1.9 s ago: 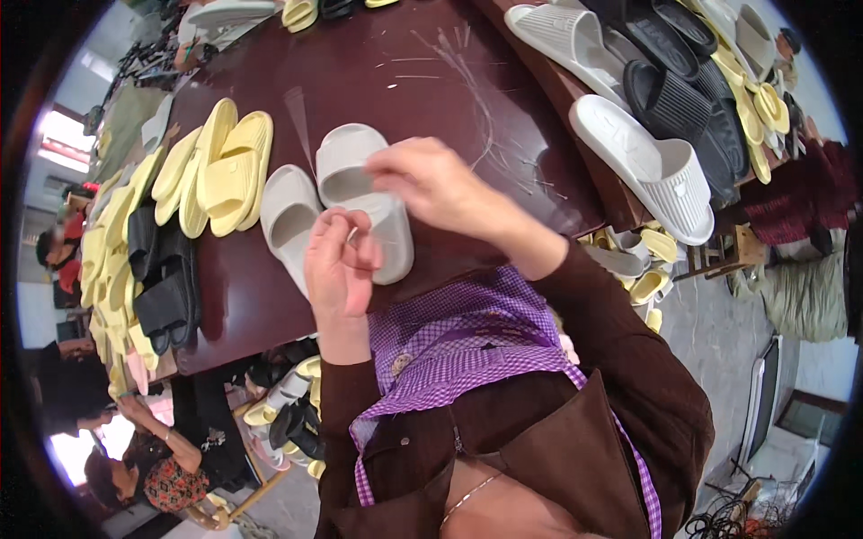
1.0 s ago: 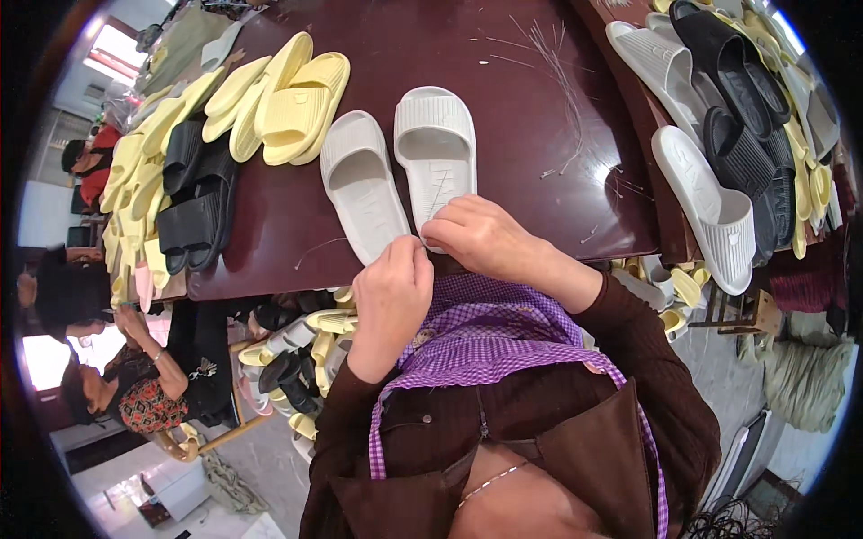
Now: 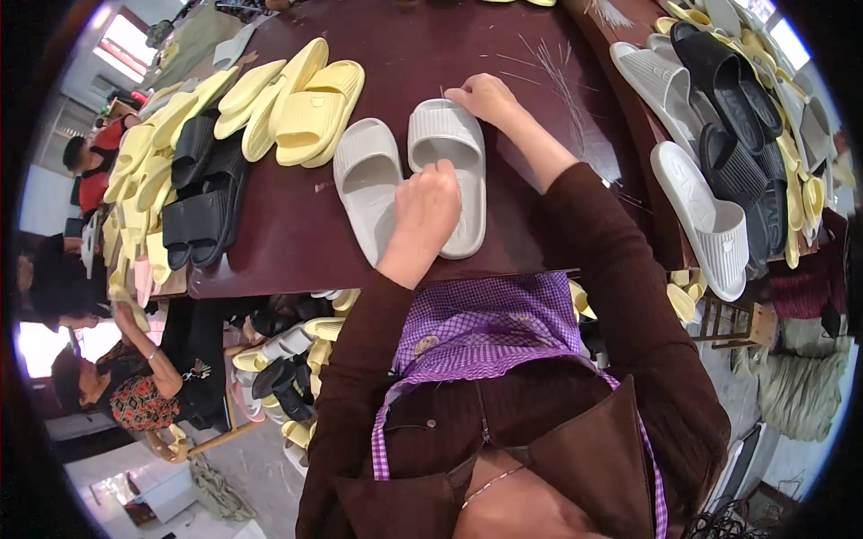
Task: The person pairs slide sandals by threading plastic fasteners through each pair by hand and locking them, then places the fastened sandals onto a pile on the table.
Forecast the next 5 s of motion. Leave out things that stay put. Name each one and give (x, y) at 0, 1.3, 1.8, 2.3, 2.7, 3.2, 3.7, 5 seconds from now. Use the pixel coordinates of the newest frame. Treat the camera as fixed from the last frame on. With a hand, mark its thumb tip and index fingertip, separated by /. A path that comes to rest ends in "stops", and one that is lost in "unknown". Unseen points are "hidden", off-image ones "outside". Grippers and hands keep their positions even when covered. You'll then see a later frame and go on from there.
light grey slide sandal: (369, 186) (373, 202) (372, 202) (388, 197) (407, 220) (408, 224) (406, 226) (398, 231)
light grey slide sandal: (449, 172) (454, 186) (434, 192) (449, 193) (472, 220) stops
thin clear plastic fastener: (445, 128) (449, 96) (349, 118) (388, 106) (399, 119) (412, 121) (414, 129) (424, 151)
left hand: (442, 181)/(440, 182) (384, 183)/(380, 179) (389, 178)/(391, 170) (373, 167)/(372, 156) (389, 118)/(395, 115) (396, 124)/(405, 128) (400, 129)/(408, 134) (331, 168)/(335, 164)
right hand: (454, 96)/(463, 94) (456, 103)/(458, 100) (360, 117)/(360, 116) (398, 112)/(396, 114) (415, 136)/(413, 136) (423, 129)/(422, 125) (426, 133)/(425, 130) (459, 238)/(466, 227)

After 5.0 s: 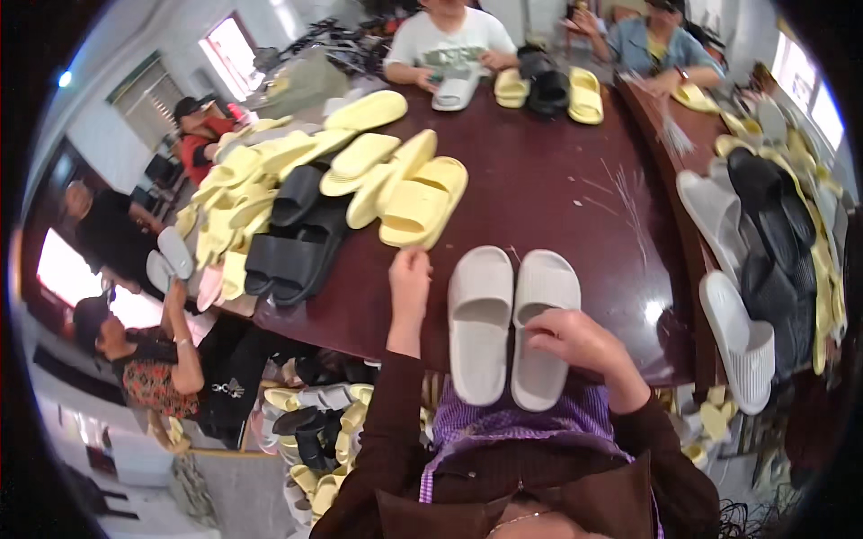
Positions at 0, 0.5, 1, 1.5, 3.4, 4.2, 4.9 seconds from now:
light grey slide sandal: (480, 323) (502, 296) (509, 288) (681, 182) hidden hidden hidden
light grey slide sandal: (545, 327) (547, 262) (542, 237) (715, 140) hidden hidden hidden
yellow slide sandal: (415, 212) (415, 212) (415, 212) (415, 212) (415, 212) (424, 229) (432, 273)
yellow slide sandal: (440, 186) (440, 186) (440, 186) (440, 186) (440, 186) (465, 190) (504, 236)
left hand: (425, 253)/(428, 249) (452, 240)/(453, 239) (438, 242)/(442, 238) (423, 244)/(422, 236) (434, 243)/(432, 236) (386, 261)/(392, 252) (376, 294)/(385, 284)
right hand: (532, 339)/(538, 330) (516, 269)/(529, 254) (531, 252)/(532, 240) (692, 136)/(690, 122) (622, 221)/(628, 223) (556, 222)/(552, 220) (570, 208)/(559, 215)

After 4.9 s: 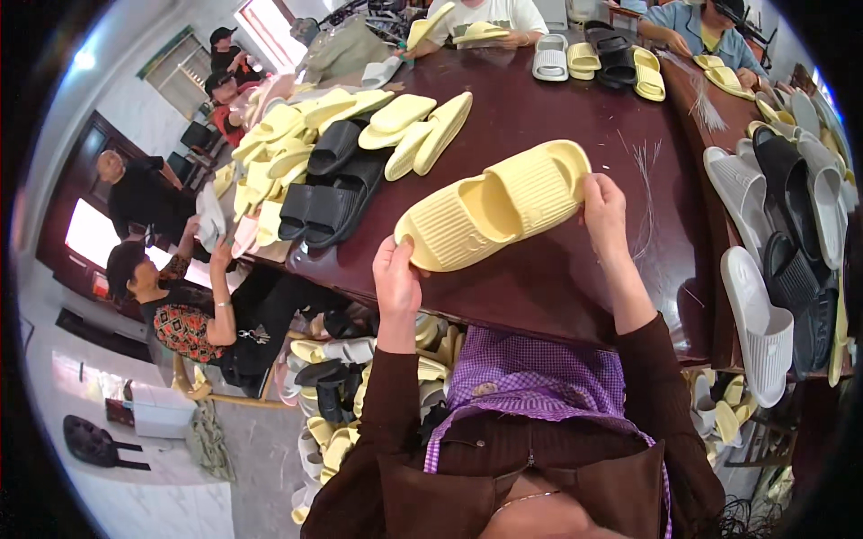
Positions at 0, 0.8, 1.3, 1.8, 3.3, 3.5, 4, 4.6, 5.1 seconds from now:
yellow slide sandal: (458, 225) (470, 234) stops
yellow slide sandal: (529, 193) (538, 242) stops
thin clear plastic fastener: hidden hidden hidden hidden (602, 208) (568, 183) (470, 160) (544, 266) (530, 292)
left hand: (402, 240)/(412, 232) (448, 150)/(448, 142) (484, 241)/(483, 222) (476, 261)/(477, 243) (592, 199)/(595, 201) (591, 200)/(593, 201) (459, 150)/(463, 153) (539, 280)/(543, 286) (516, 304)/(514, 297)
right hand: (594, 171)/(585, 178) (563, 148)/(565, 143) (646, 183)/(656, 183) (658, 184)/(660, 184) (616, 215)/(617, 212) (615, 218)/(616, 215) (639, 218)/(638, 214) (560, 268)/(552, 260) (561, 278)/(561, 277)

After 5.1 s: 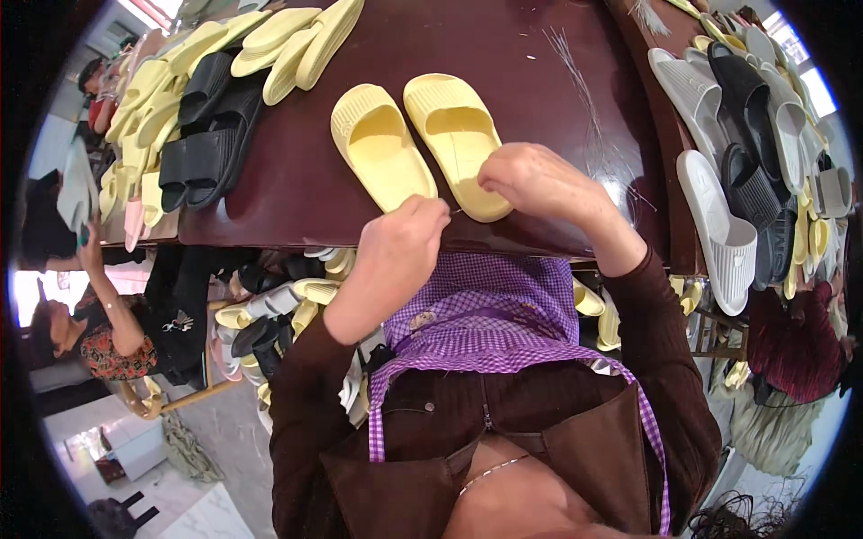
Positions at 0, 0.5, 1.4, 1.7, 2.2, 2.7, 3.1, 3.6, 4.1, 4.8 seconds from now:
yellow slide sandal: (383, 151) (383, 151) (383, 151) (383, 151) (382, 151) (389, 151) (390, 151) (413, 194) (423, 195) (422, 198)
yellow slide sandal: (458, 146) (458, 146) (472, 143) (477, 149) (467, 148) (462, 148) (452, 143) (479, 177) stops
thin clear plastic fastener: (460, 205) (452, 136) (465, 64) (472, 63) (446, 53) (351, 81) (388, 47) (436, 71) (444, 74) (431, 87)
left hand: (445, 222)/(441, 214) (447, 151)/(440, 153) (439, 157)/(431, 157) (453, 157)/(444, 161) (399, 131)/(396, 128) (403, 135)/(403, 126) (385, 125)/(383, 109) (428, 89)/(433, 86) (426, 78)/(430, 82) (420, 83)/(423, 83)
right hand: (495, 183)/(494, 182) (480, 129)/(467, 121) (468, 69)/(476, 69) (477, 72)/(483, 71) (453, 64)/(459, 62) (364, 85)/(367, 84) (394, 61)/(394, 65) (439, 75)/(436, 80) (455, 78)/(448, 77) (448, 96)/(448, 96)

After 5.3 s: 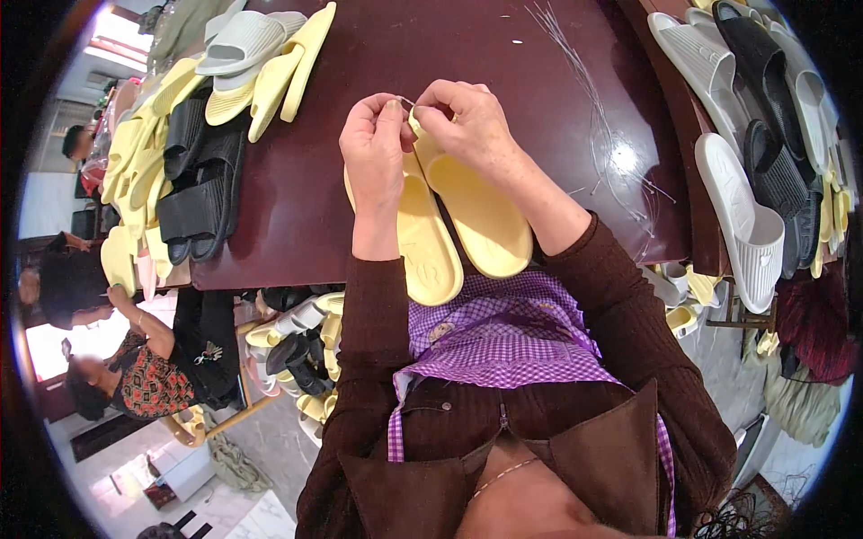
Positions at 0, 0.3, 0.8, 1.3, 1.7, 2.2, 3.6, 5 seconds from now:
yellow slide sandal: (419, 229) (418, 233) (406, 224) (401, 219) (415, 210) (670, 74) (779, 160) (786, 145)
yellow slide sandal: (477, 202) (476, 206) (473, 199) (468, 187) (477, 168) (720, 22) (797, 117) (804, 108)
thin clear plastic fastener: (407, 101) (407, 105) (416, 102) (387, 105) (388, 105) hidden hidden hidden
grey ribbed slide sandal: (694, 63) (694, 63) (694, 63) (694, 63) (694, 63) hidden (709, 77) (734, 73)
black slide sandal: (775, 166) (775, 166) (775, 166) (775, 166) (775, 166) (775, 166) (766, 216) hidden
left hand: (393, 102)/(400, 101) (393, 104)/(400, 104) (405, 105)/(410, 104) (330, 126)/(327, 113) (351, 146)/(349, 138) (330, 150)/(329, 141) (726, 121)/(744, 93) (664, 62)/(660, 28)
right hand: (426, 109)/(427, 109) (426, 111)/(426, 112) (429, 104)/(424, 101) (471, 141)/(469, 126) (423, 191)/(448, 181) (676, 25)/(682, 30) (784, 144)/(789, 122) (794, 135)/(796, 117)

